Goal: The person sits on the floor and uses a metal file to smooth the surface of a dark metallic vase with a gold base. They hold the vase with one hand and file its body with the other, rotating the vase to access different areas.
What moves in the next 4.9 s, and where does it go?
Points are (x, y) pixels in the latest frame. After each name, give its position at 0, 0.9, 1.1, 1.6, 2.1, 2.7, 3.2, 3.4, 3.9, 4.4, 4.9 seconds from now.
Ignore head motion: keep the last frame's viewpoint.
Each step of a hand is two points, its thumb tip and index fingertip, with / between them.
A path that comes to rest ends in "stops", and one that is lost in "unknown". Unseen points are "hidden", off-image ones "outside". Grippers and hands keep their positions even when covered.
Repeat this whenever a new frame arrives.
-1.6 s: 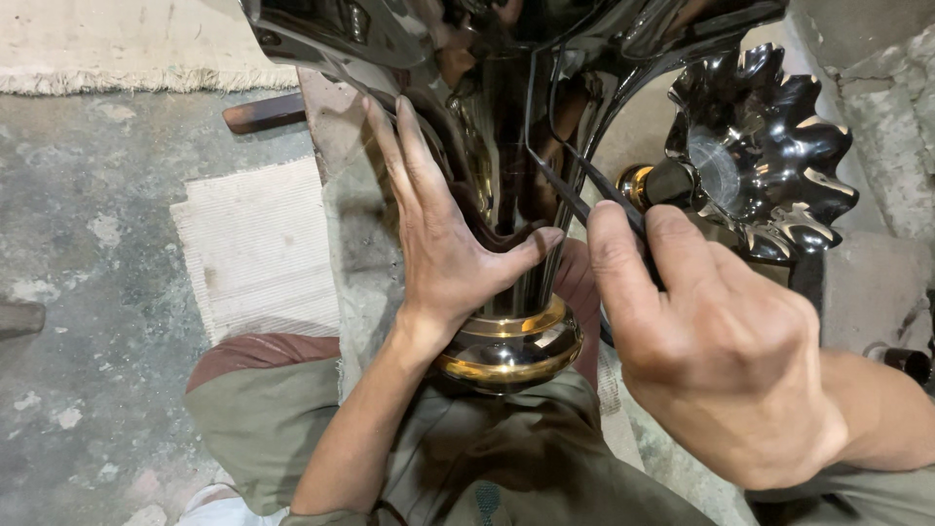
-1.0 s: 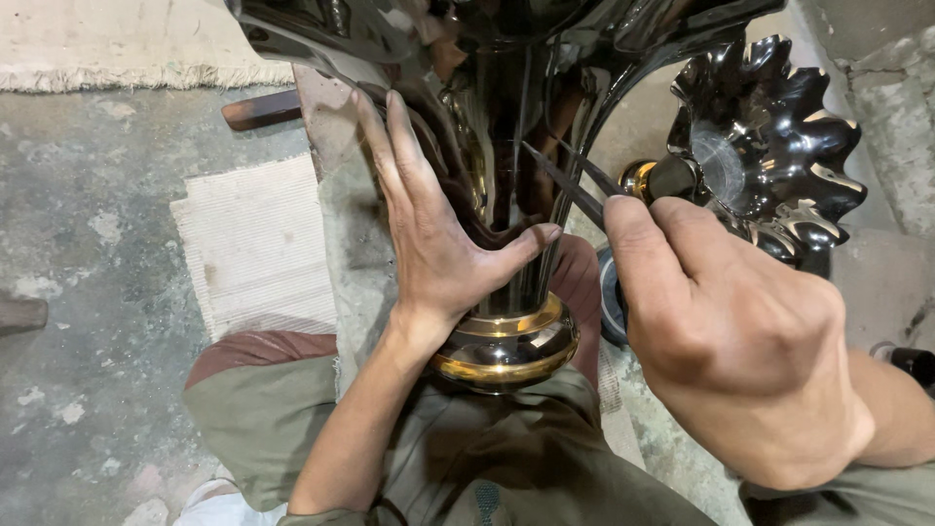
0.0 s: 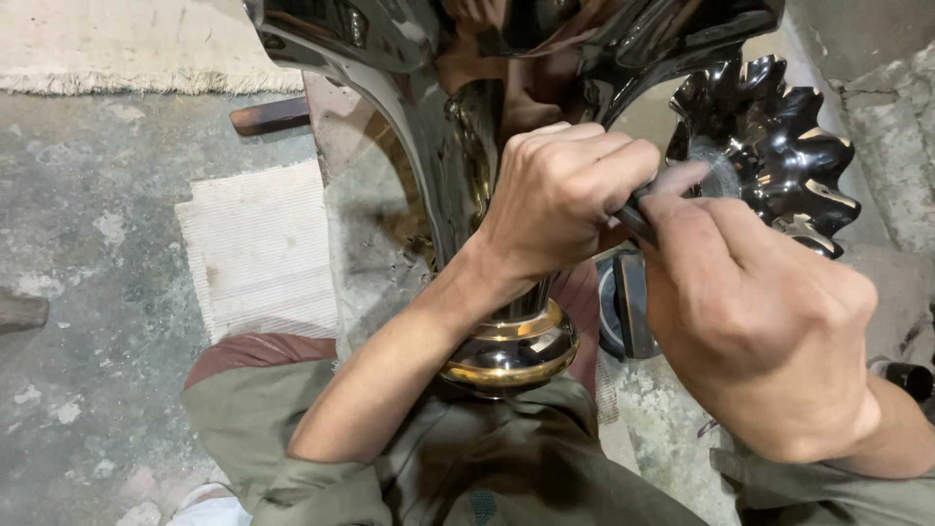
large dark vase with gold base: (494, 124) (494, 124) (532, 126) (501, 148) (502, 152) (501, 148) (502, 151) (501, 154) (496, 159) (497, 163) (498, 151)
two-pronged metal tool: (634, 213) (626, 211) (625, 214) (606, 208) (599, 213) (591, 179) (589, 180) (588, 182) (576, 174) (593, 187) (641, 196)
left hand: (652, 174)/(616, 182) (642, 191)/(632, 171) (592, 211)/(526, 114) (541, 238)/(380, 128) (538, 240)/(384, 129) (484, 250)/(438, 138) (487, 264)/(459, 159) (487, 272)/(458, 162) (492, 280)/(458, 162) (492, 283)/(457, 164) (479, 275)/(449, 169)
right hand: (668, 215)/(660, 207) (674, 222)/(651, 194) (665, 239)/(646, 202) (653, 230)/(628, 197) (638, 241)/(618, 201) (657, 261)/(621, 171) (611, 241)/(581, 167) (622, 256)/(580, 165) (619, 251)/(586, 165) (612, 246)/(579, 158) (648, 222)/(652, 166)

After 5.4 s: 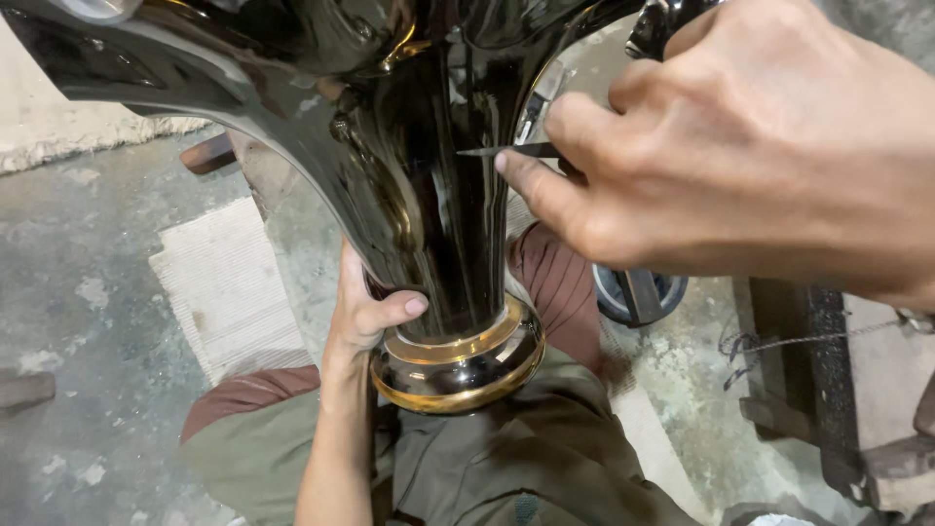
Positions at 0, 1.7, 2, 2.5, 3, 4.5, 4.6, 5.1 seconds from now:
large dark vase with gold base: (412, 153) (416, 147) (409, 203) (400, 169) (409, 152) stops
two-pronged metal tool: (546, 150) outside (255, 70) (427, 67) (610, 170) (547, 196) stops
left hand: (421, 302)/(389, 205) (398, 286)/(370, 187) (368, 268)/(412, 220) (375, 268)/(390, 188) (473, 247)/(462, 214) (477, 248)/(482, 182) stops
right hand: (634, 150)/(538, 134) outside (282, 46)/outside (479, 51)/(496, 40) (597, 193)/(631, 111) (550, 219)/(556, 179) stops

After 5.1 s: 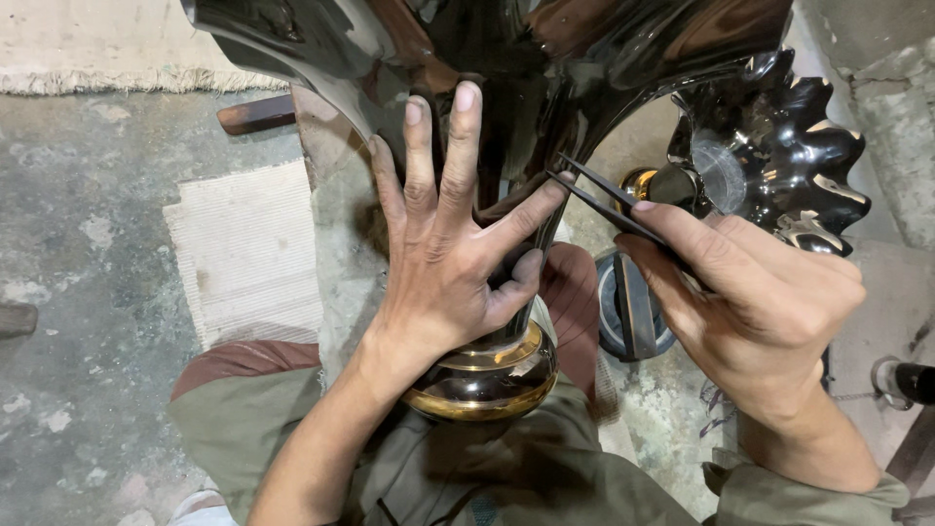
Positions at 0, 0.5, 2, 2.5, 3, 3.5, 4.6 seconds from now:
two-pronged metal tool: (631, 216) (631, 220) (590, 228) (612, 214) (608, 212) (602, 206) (577, 235)
right hand: (620, 234)/(645, 200) (625, 240)/(648, 205) (618, 252)/(563, 210) (624, 244)/(617, 192) (628, 240)/(623, 196) (638, 251)/(612, 200) (589, 271)/(546, 222)

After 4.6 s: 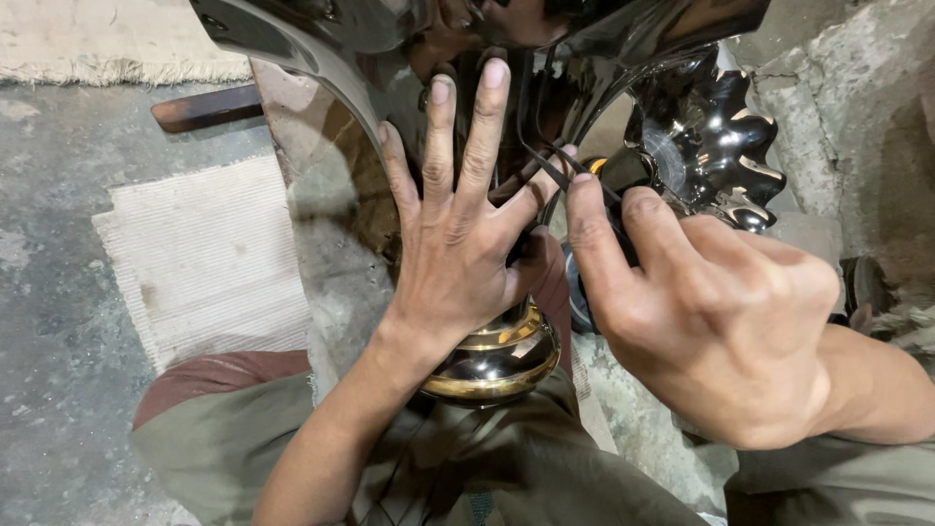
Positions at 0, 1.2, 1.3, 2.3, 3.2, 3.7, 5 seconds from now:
large dark vase with gold base: (489, 139) (481, 129) (480, 133) (485, 135) (504, 132) (510, 129) (497, 120)
two-pronged metal tool: (602, 197) (621, 172) (630, 178) (604, 150) (658, 196) (638, 172) outside
left hand: (548, 219)/(569, 162) (533, 231)/(540, 198) (528, 238)/(532, 207) (516, 246)/(511, 164) (518, 235)/(522, 187) (521, 216)/(552, 158) (456, 241)/(379, 122)
right hand: (613, 231)/(573, 186) (622, 214)/(624, 168) (622, 213)/(638, 149) (687, 174)/(699, 161) (644, 209)/(655, 167) (639, 172)/(648, 156) outside

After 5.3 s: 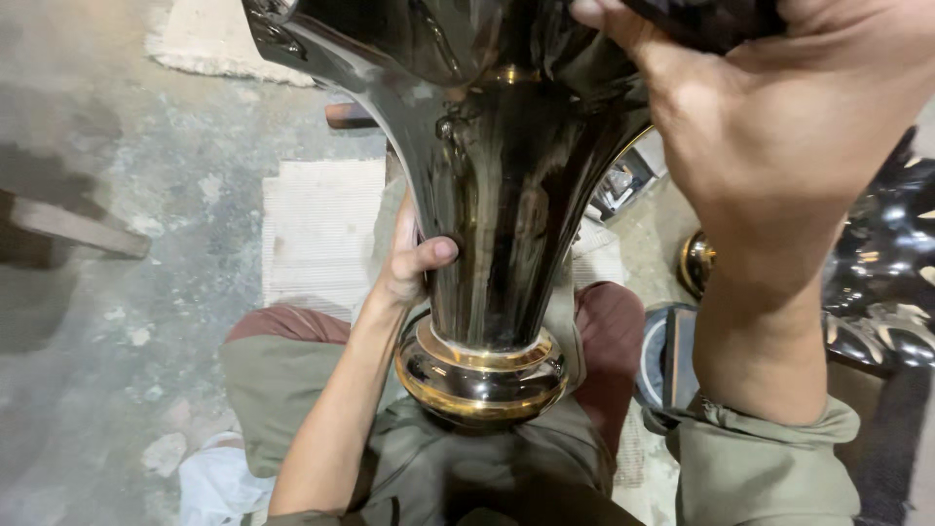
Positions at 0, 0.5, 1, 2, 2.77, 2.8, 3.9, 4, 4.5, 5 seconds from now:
large dark vase with gold base: (494, 161) (497, 164) (541, 170) (549, 163) (542, 164) (542, 164) (551, 155) (551, 156) (549, 155) (553, 161)
two-pronged metal tool: (701, 18) (722, 61) (787, 118) (684, 244) (675, 243) (676, 243) (649, 248) (643, 247) (638, 244) (653, 235)
left hand: (445, 249)/(454, 158) (489, 246)/(401, 133) (553, 266)/(432, 131) (550, 258)/(603, 203) (543, 258)/(596, 209) (542, 259)/(594, 209) (556, 256)/(612, 202) (560, 256)/(618, 199) (563, 249)/(623, 203) (553, 263)/(614, 208)
right hand: (633, 39)/(674, 22) (676, 83)/(721, 44) (752, 135)/(828, 70) (672, 261)/(704, 225) (658, 273)/(690, 223) (657, 274)/(689, 223) (647, 281)/(642, 219) (604, 283)/(635, 221) (601, 281)/(626, 225) (679, 265)/(671, 227)

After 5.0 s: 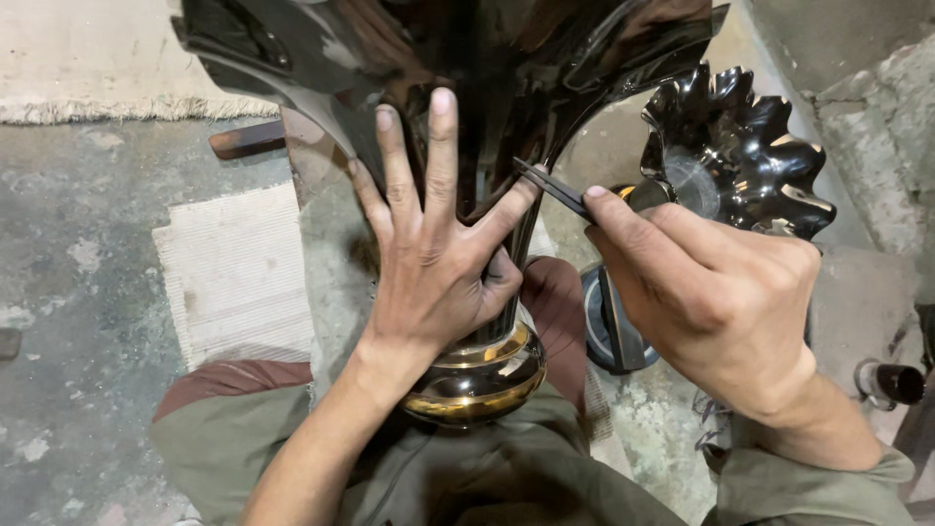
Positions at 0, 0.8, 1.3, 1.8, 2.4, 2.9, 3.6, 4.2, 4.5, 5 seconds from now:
large dark vase with gold base: (470, 153) (470, 157) (464, 148) (465, 153) (468, 157) (457, 151) (452, 160) (451, 156) (454, 156) (471, 158)
two-pronged metal tool: (581, 205) (554, 204) (538, 206) (531, 202) (552, 201) (584, 191) (555, 180) (546, 172) (577, 188) (630, 80)
left hand: (493, 252)/(538, 187) (494, 246)/(547, 173) (506, 250)/(537, 197) (508, 247)/(542, 198) (507, 257)/(532, 204) (488, 261)/(467, 176) (477, 267)/(487, 189) (478, 261)/(486, 184) (473, 260)/(474, 175) (466, 262)/(307, 148)
right hand: (609, 227)/(596, 194) (588, 236)/(578, 197) (574, 264)/(547, 200) (551, 260)/(539, 199) (574, 258)/(560, 205) (619, 221)/(586, 179) (647, 202)/(609, 163) (630, 183)/(678, 191) (611, 204)/(615, 181) (622, 52)/(635, 72)

